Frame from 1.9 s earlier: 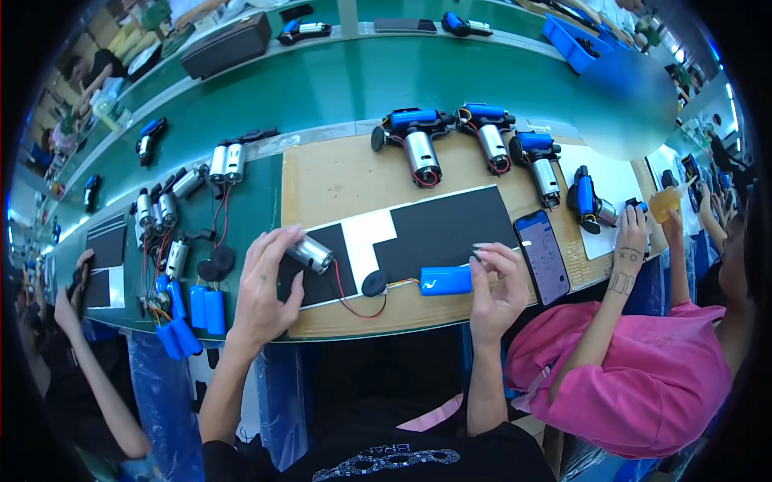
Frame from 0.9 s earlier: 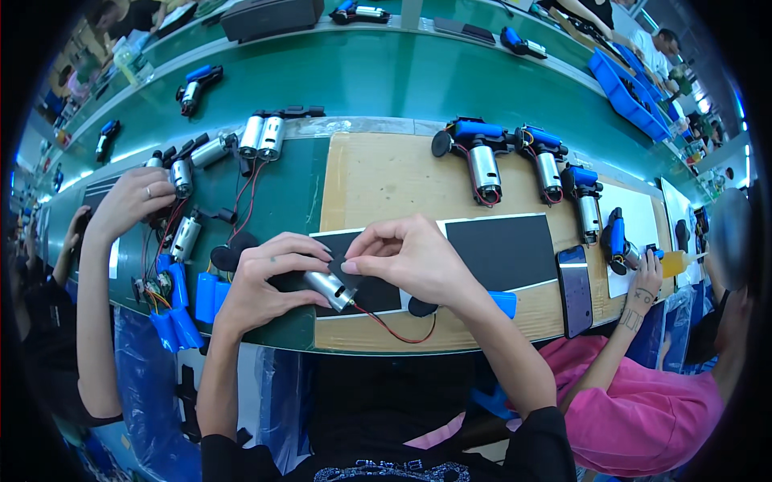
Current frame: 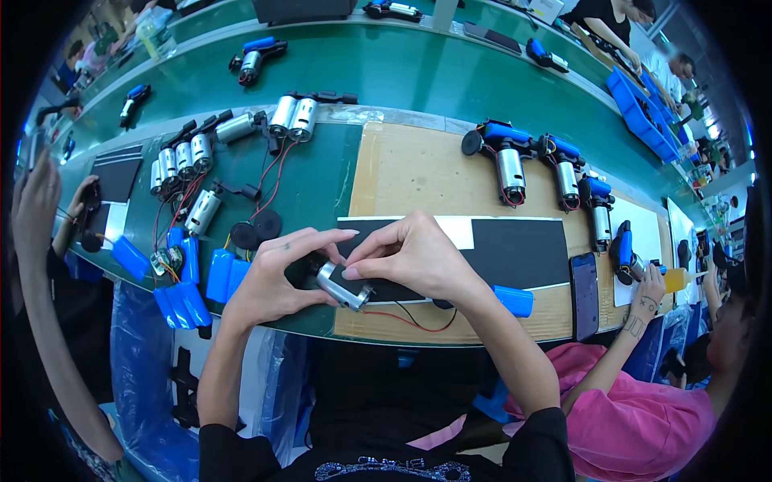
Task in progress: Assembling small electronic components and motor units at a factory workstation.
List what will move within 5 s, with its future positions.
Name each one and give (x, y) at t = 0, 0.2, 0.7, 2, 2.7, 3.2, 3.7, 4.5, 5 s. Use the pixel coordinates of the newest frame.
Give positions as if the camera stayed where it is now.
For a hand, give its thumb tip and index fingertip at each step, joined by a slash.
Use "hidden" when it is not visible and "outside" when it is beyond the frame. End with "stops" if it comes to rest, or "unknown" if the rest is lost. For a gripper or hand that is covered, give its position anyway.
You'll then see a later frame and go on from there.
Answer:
silver cylindrical motor with black crank arm: (343, 287) (342, 285) (323, 280) (317, 261) (373, 254) (386, 249) (376, 246) (369, 241) (366, 239)
blue battery pack: (511, 300) (511, 300) (511, 300) (511, 300) (536, 294) (534, 304) (525, 314) (502, 321) (484, 321)
left hand: (341, 307)/(350, 235) (336, 302)/(351, 234) (330, 295)/(330, 259) (321, 284)/(326, 249) (360, 268)/(395, 236) (378, 267)/(412, 233) (370, 262)/(399, 225) (363, 262)/(396, 231) (360, 260)/(394, 228)
right hand: (354, 271)/(350, 261) (351, 273)/(349, 263) (345, 283)/(356, 265) (430, 312)/(442, 264) (523, 308)/(535, 282) (517, 315)/(536, 289) (507, 316)/(532, 297) (470, 345)/(497, 314) (466, 343)/(468, 316)

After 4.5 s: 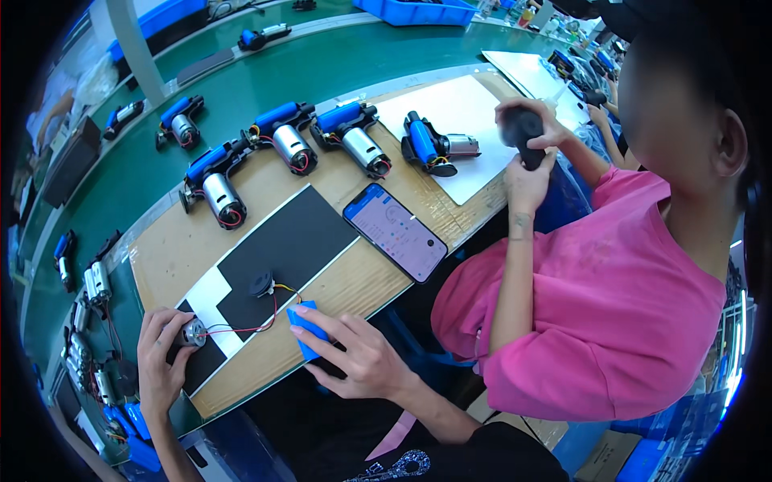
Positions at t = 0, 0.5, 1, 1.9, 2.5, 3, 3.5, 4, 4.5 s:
silver cylindrical motor with black crank arm: (191, 331) (188, 332) (190, 328) (188, 332) (188, 331) (187, 329) (205, 304) (209, 299) (211, 280)
blue battery pack: (309, 330) (288, 342) (240, 375) (219, 368) (223, 370) (223, 369) (221, 367) (222, 368) (197, 369)
round black wired cap: (262, 284) (262, 284) (293, 330) (275, 374) stops
left hand: (192, 352)/(186, 318) (191, 352)/(183, 316) (188, 351)/(182, 313) (189, 352)/(178, 315) (186, 350)/(175, 316) (179, 350)/(174, 313) (196, 324)/(193, 286) (201, 324)/(198, 282) (191, 294)/(205, 263)
right hand: (317, 360)/(298, 328) (302, 365)/(280, 344) (257, 390)/(236, 372) (236, 391)/(223, 367) (246, 385)/(233, 365) (252, 380)/(234, 361) (248, 381)/(232, 360) (246, 381)/(233, 360) (226, 394)/(209, 374)

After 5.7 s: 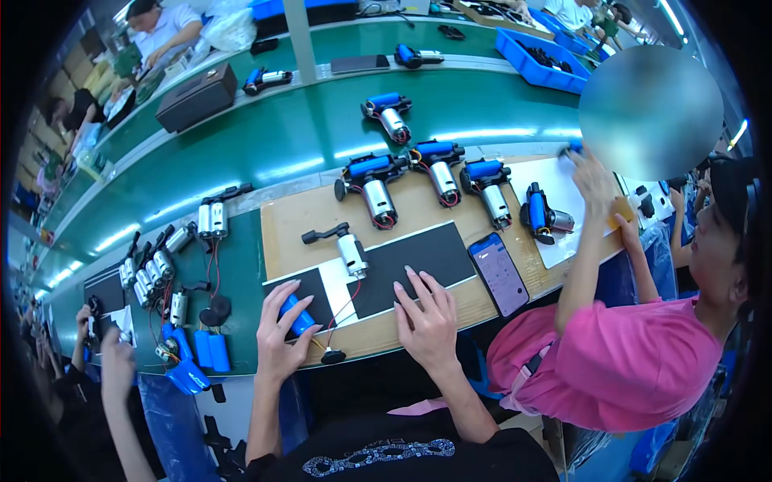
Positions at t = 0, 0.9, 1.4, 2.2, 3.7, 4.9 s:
silver cylindrical motor with black crank arm: (352, 254) (339, 247) (337, 241) (366, 231) (368, 259) (354, 286)
blue battery pack: (296, 315) (304, 301) (301, 298) (304, 288) stops
black plastic housing shell: hidden hidden hidden hidden (285, 254) (344, 255)
left hand: (316, 328)/(310, 297) (319, 312)/(308, 275) (317, 313)/(302, 273) (215, 416)/(219, 416) (275, 286)/(296, 275) (336, 294)/(334, 255)
right hand: (400, 304)/(400, 285) (338, 269)/(346, 238) (334, 259)/(350, 228) (356, 243)/(367, 216) (362, 265)/(382, 244) (349, 300)/(364, 271)

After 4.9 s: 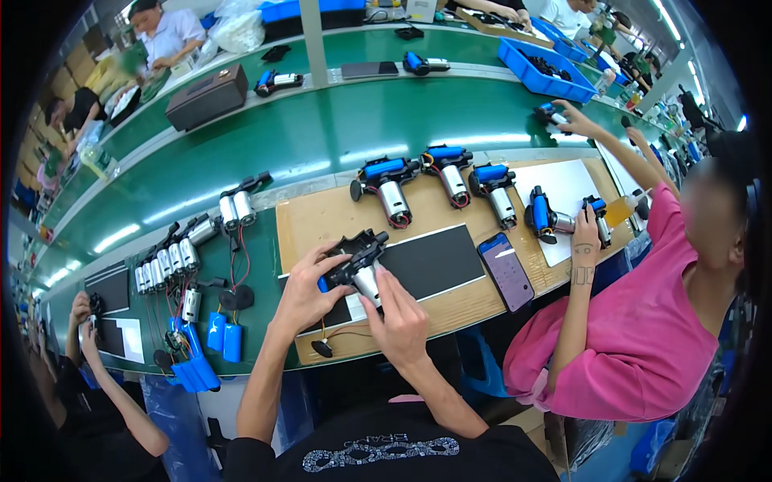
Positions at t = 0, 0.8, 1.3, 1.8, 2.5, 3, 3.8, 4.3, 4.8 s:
silver cylindrical motor with black crank arm: (368, 284) (367, 288) (354, 288) (351, 287) (349, 284) (355, 295) (362, 290) (365, 289) (369, 294)
blue battery pack: (323, 284) (323, 284) (323, 284) (323, 284) (323, 284) (318, 288) (310, 292) (307, 265) (344, 253)
round black wired cap: (322, 348) (322, 348) (322, 348) (322, 348) (322, 348) (322, 348) hidden hidden (307, 277)
left hand: (349, 292)/(347, 255) (348, 293)/(346, 260) (337, 293)/(336, 261) (329, 295)/(328, 262) (336, 290)/(348, 250) (342, 293)/(366, 278) (323, 301)/(293, 275) (317, 279)/(297, 252) (324, 262)/(321, 248)
right hand: (364, 298)/(378, 270) (361, 298)/(383, 273) (356, 295)/(376, 272) (352, 297)/(371, 274) (351, 298)/(371, 272) (357, 306)/(378, 282) (361, 305)/(378, 275) (364, 290)/(378, 257) (353, 252)/(346, 238)

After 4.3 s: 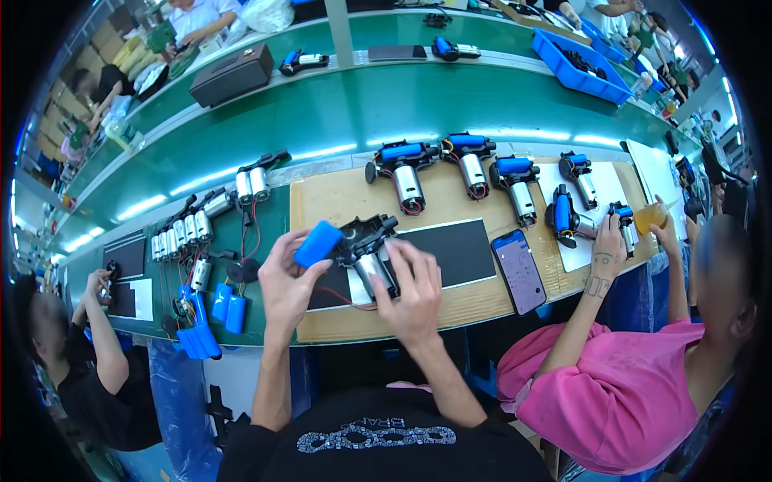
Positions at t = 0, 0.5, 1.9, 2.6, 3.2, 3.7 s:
silver cylindrical motor with black crank arm: (373, 274) (376, 279) (362, 285) (373, 278) (374, 277) (359, 280)
blue battery pack: (317, 243) (355, 235) (343, 238) (352, 237) (352, 235) (336, 239)
black plastic housing shell: (364, 237) (359, 250) (353, 248) (356, 250) (356, 248) (332, 254)
left hand: (325, 258)/(309, 230) (335, 242)/(334, 228) (332, 273)/(328, 247) (341, 270)/(330, 242) (340, 267)/(329, 246) (319, 268)/(312, 245)
right hand: (371, 274)/(388, 243) (365, 235)/(359, 220) (350, 254)/(344, 251) (371, 231)/(361, 221) (369, 233)/(361, 222) (351, 237)/(348, 225)

